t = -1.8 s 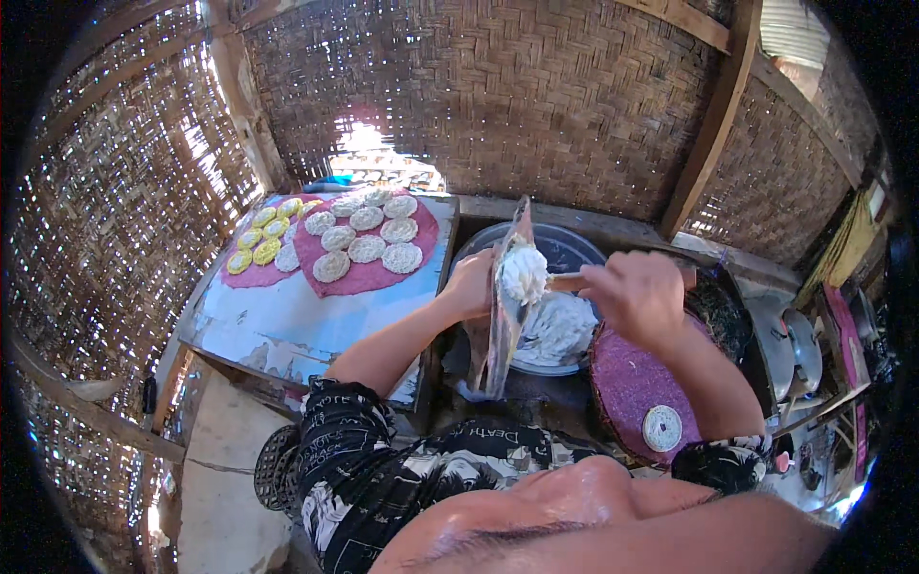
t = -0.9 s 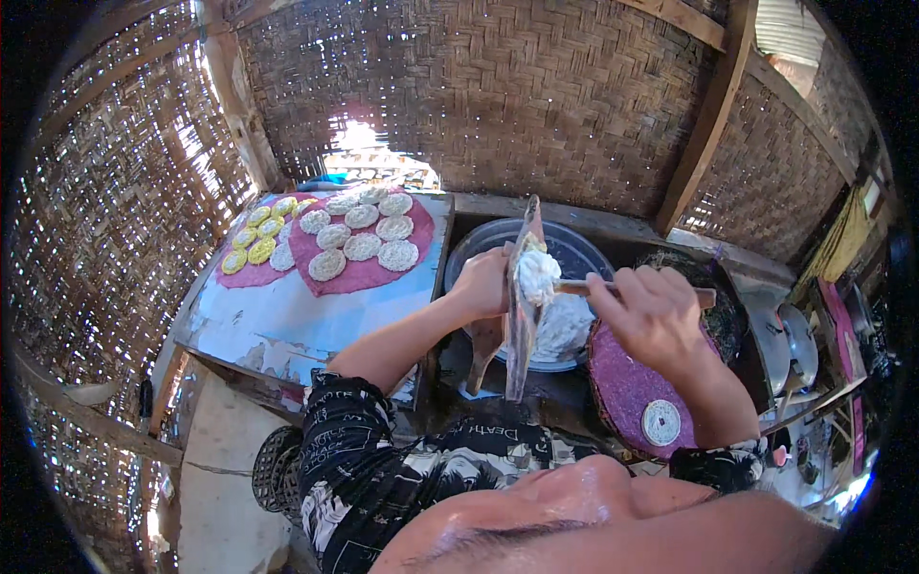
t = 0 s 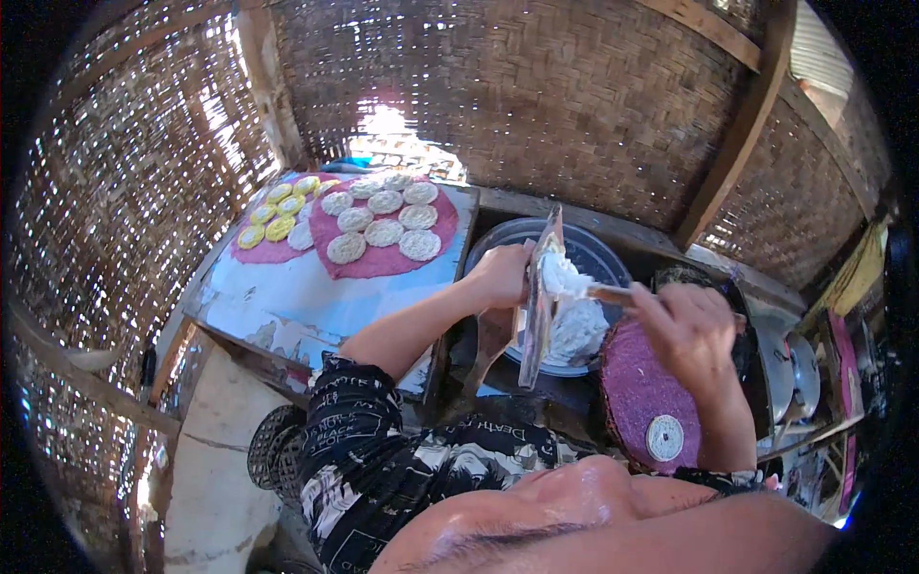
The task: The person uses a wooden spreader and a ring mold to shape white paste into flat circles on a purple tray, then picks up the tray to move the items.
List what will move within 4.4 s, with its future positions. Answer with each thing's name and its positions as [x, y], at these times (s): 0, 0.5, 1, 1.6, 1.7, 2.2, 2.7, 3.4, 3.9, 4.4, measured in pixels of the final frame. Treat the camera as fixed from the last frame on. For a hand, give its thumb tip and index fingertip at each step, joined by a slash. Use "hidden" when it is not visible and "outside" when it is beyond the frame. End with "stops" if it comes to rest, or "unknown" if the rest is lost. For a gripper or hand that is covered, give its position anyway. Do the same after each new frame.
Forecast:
wooden spreader stick: [609, 294] [617, 288] [602, 303] [575, 225] [575, 237] [587, 261] [584, 258] [574, 307] hidden hidden
press barrel with wooden handles: [541, 291] [493, 267] [536, 307] [541, 254] [535, 249] [525, 222] [534, 227] [374, 175] [480, 158] [635, 325]
wooden plunger with white piston: [492, 327] [485, 327] [481, 343] [518, 292] [518, 283] [538, 284] [538, 284] [450, 256] [535, 284] [738, 360]
left hand: [539, 289]/[528, 267] [516, 247]/[529, 251] [538, 307]/[531, 269] [545, 238]/[544, 219] [542, 231]/[545, 214] [541, 222]/[549, 211] [543, 234]/[548, 219] [399, 186]/[413, 175] [466, 214]/[486, 200] [637, 362]/[664, 308]
right hand: [657, 316]/[652, 294] [667, 315]/[677, 293] [640, 317]/[648, 307] [607, 287]/[613, 271] [609, 301]/[615, 287] [630, 303]/[640, 289] [614, 300]/[624, 285] [605, 313]/[607, 309] [591, 298]/[514, 301] [734, 377]/[755, 318]

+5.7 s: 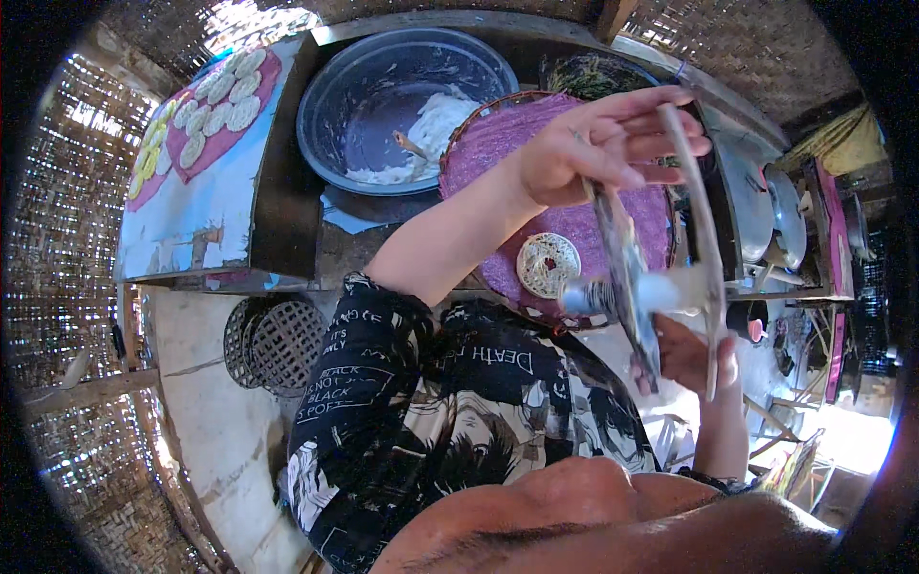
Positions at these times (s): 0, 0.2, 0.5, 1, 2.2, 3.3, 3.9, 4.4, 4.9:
press barrel with wooden handles: [623, 280] [599, 257] [573, 260] [574, 269] [268, 235] [258, 234] [253, 241] [271, 230] [277, 235]
wooden plunger with white piston: [701, 273] [653, 247] [619, 247] [623, 260] [211, 250] [204, 254] [195, 257] [213, 238] [223, 247]
white ring mold: [549, 265] [549, 265] [549, 265] [549, 265] [553, 262] [508, 208] [529, 205] [560, 250] [553, 261]
left hand: [639, 177]/[684, 94] [563, 96]/[602, 107] [507, 97]/[547, 120] [509, 94]/[566, 116] [328, 208]/[303, 204] [317, 207]/[290, 203] [304, 213]/[282, 211] [335, 208]/[304, 204] [349, 217]/[319, 208]
right hand: [739, 342]/[641, 314] [696, 304]/[630, 293] [660, 311]/[614, 318] [665, 335]/[617, 322] [588, 252]/[598, 254] [545, 196]/[554, 196] [566, 200]/[573, 199] [597, 248]/[607, 251] [590, 258]/[599, 260]

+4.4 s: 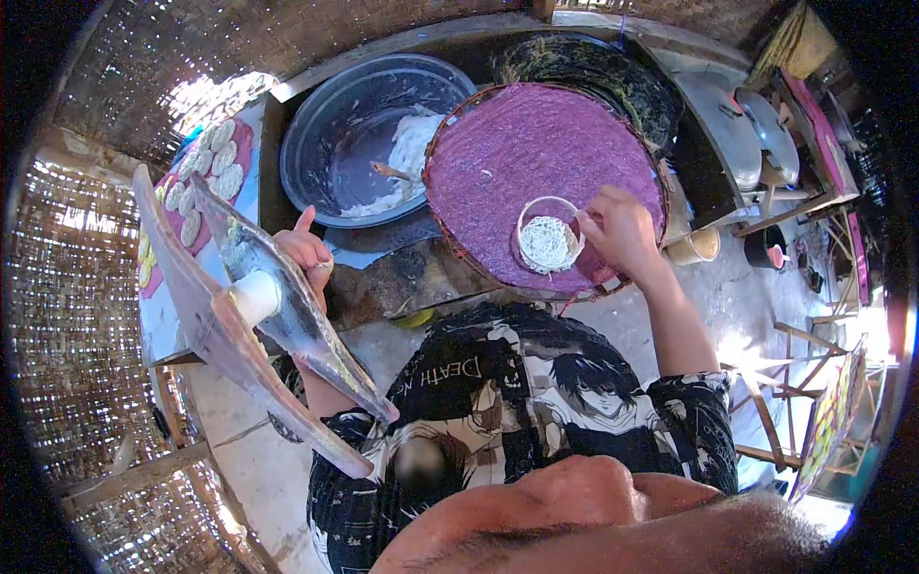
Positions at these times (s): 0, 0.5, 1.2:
left hand: [327, 259]/[298, 263] [342, 262]/[313, 263] [344, 266]/[312, 263]
right hand: [585, 219]/[596, 219] [583, 231]/[592, 230] [579, 270]/[569, 269]

